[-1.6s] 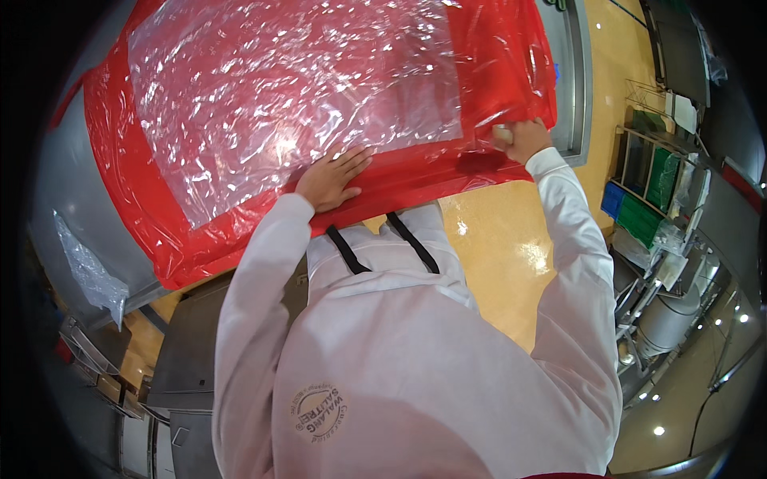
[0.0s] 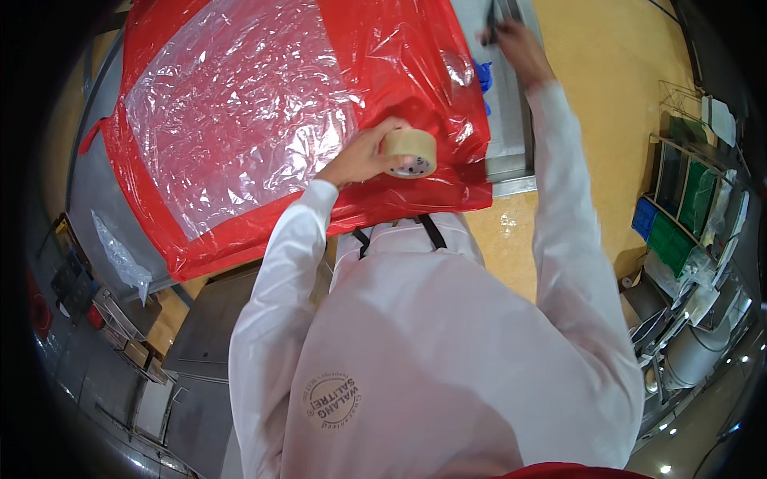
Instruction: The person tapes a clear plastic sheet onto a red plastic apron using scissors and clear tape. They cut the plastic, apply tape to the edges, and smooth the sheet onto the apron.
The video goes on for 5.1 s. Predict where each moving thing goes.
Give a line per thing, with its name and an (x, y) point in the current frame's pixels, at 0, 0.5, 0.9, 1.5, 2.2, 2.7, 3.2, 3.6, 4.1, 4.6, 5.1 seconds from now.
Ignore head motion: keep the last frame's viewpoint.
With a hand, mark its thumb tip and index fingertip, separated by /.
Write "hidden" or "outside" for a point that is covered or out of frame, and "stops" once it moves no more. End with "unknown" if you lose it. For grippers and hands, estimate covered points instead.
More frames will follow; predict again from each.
roll of clear tape: (409, 153) (430, 162) (433, 162) (478, 154) (306, 226) (315, 310) (316, 306) (334, 295) (470, 258) (571, 295) (523, 214)
black and green scissors: (491, 24) (406, 246) (398, 227) (397, 210) (479, 18) (486, 30) stops
left hand: (411, 163)/(406, 132) (439, 172)/(442, 138) (445, 176)/(445, 143) (487, 163)/(488, 124) (294, 240)/(271, 212) (303, 324)/(291, 313) (307, 317)/(294, 307) (330, 302)/(314, 293) (462, 269)/(461, 226) (556, 273)/(559, 267) (525, 172)/(528, 163)
right hand: (486, 33)/(484, 36) (405, 264)/(407, 259) (397, 231)/(397, 232) (399, 220)/(401, 226) (477, 44)/(487, 44) (436, 185)/(440, 174) (380, 156)/(381, 156) (384, 154)/(387, 151) (468, 274)/(475, 241) (563, 304)/(581, 297) (519, 217)/(523, 215)

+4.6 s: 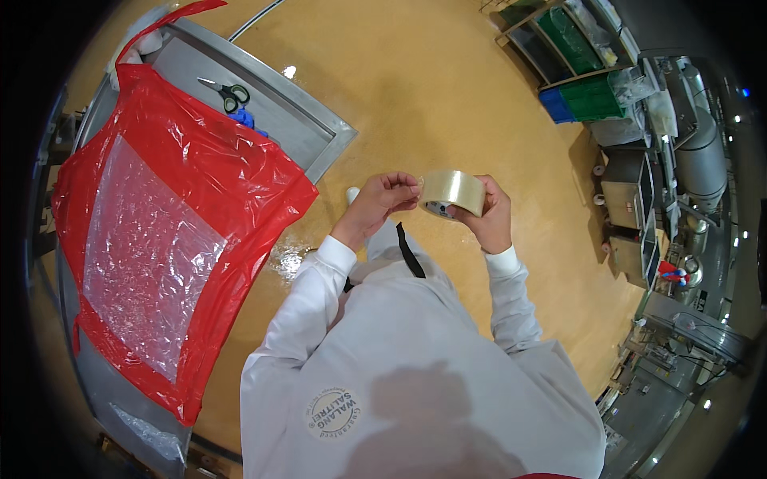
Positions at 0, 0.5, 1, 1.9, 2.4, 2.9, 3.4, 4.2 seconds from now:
red plastic apron with taped clear sheet: (162, 239) (162, 239) (162, 239) (162, 239) (162, 239) (163, 297) (151, 299) (134, 267)
roll of clear tape: (452, 194) (381, 183) (362, 196) hidden hidden hidden hidden hidden
left hand: (412, 191)/(415, 185) (334, 150)/(335, 142) (333, 151)/(319, 136) (217, 327)/(204, 322) (198, 378)/(188, 370) (199, 373)/(186, 367) (193, 386)/(180, 384) (157, 344)/(149, 345)
right hand: (446, 209)/(460, 185) (374, 188)/(385, 185) (357, 197)/(364, 199) (240, 283)/(229, 271) (252, 272)/(232, 256) (198, 367)/(184, 354) (197, 384)/(183, 373) (127, 337)/(117, 321)

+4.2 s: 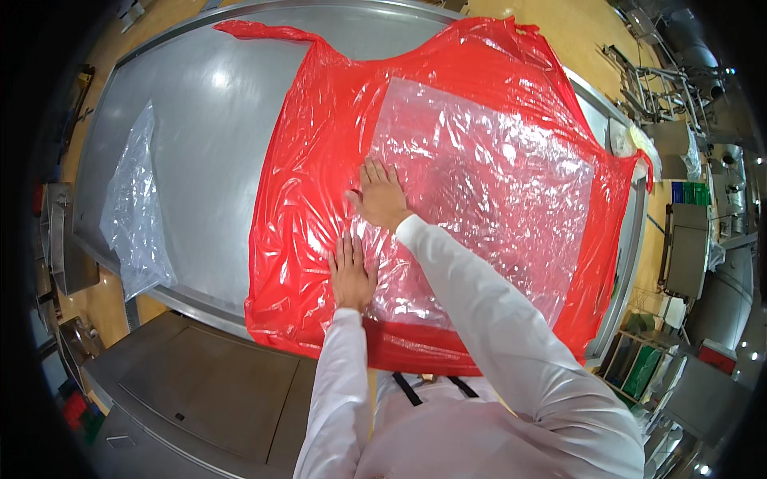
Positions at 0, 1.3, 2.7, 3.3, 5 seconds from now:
red plastic apron with taped clear sheet: (461, 198) (448, 211) (470, 213) (464, 207) (475, 226)
left hand: (375, 259)/(355, 235) (381, 71)/(364, 55) (384, 99)/(373, 68) (241, 263)/(235, 269) (181, 277)/(178, 277)
right hand: (353, 187)/(366, 157) (579, 136)/(593, 129) (591, 202)/(603, 185) (569, 329)/(584, 337) (578, 338)/(578, 337)

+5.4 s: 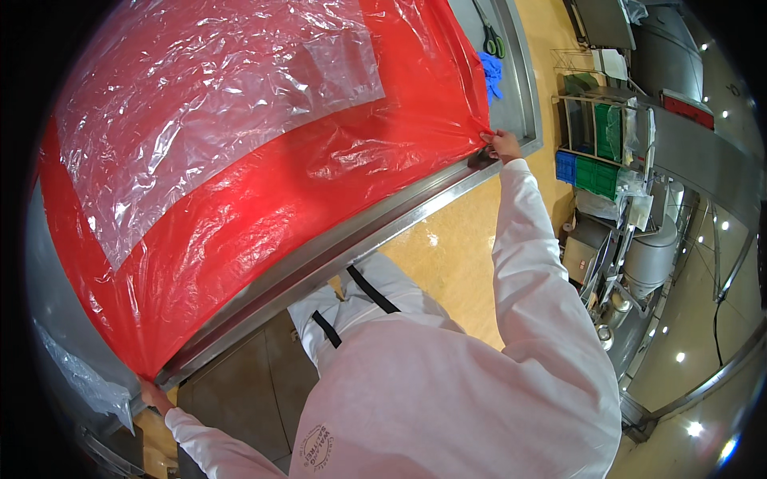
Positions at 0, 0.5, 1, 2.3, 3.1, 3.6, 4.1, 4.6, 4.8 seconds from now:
red plastic apron with taped clear sheet: (228, 120) (227, 113) (230, 111) (249, 49) outside outside outside outside outside
left hand: (135, 368)/(148, 376) (135, 372)/(145, 373) (138, 370)/(148, 372) (92, 256)/(81, 261) outside outside outside unknown
right hand: (483, 134)/(488, 137) (483, 128)/(489, 117) (514, 130)/(519, 132) outside outside outside outside outside outside

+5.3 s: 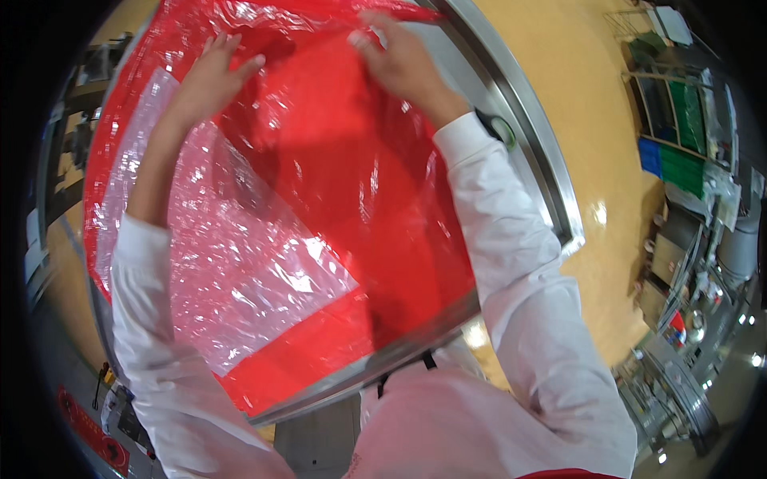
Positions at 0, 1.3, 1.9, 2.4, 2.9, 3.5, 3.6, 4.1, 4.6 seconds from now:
red plastic apron with taped clear sheet: (270, 216) (264, 223) (271, 218) (264, 197) (234, 212) (227, 228) (229, 229) (241, 217) (240, 213)
left hand: (256, 58)/(234, 33) (479, 289)/(482, 261) (264, 401)/(253, 401) (261, 407)/(257, 405) (182, 353)/(191, 348) (132, 331)/(131, 321) (136, 336)/(132, 325) (145, 334)/(149, 328) (127, 322)/(134, 311)
right hand: (358, 46)/(370, 20) (482, 256)/(485, 242) (475, 249)/(485, 235) (430, 279)/(438, 274) (248, 392)/(238, 384) (259, 410)/(247, 399) (256, 410)/(246, 399) (261, 398)/(252, 390) (273, 396)/(268, 390)

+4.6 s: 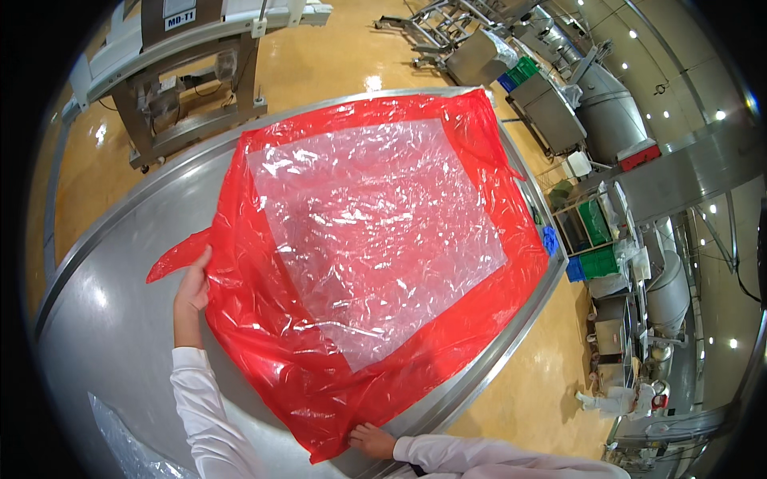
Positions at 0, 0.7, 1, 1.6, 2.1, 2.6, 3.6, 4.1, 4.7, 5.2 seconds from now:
red plastic apron with taped clear sheet: (372, 245) (370, 246) (369, 250) (368, 260) (340, 288) (340, 288) (360, 282) (367, 288) stops
left hand: (210, 245)/(226, 246) (176, 242)/(169, 241) (88, 235)/(85, 242) (200, 253)/(185, 227) (166, 251)/(153, 232) (383, 459)/(373, 443) (355, 460)/(348, 451) (433, 401)/(420, 384) (432, 389)/(423, 381) (427, 391)/(423, 387)
right hand: (361, 449)/(352, 442) (377, 456)/(367, 452) (384, 462)/(376, 461) (378, 468)/(368, 463) (403, 407)/(400, 401) (493, 351)/(494, 347) (503, 318)/(499, 319) (461, 364)/(454, 363) (449, 366)/(446, 358) (466, 356)/(456, 355)

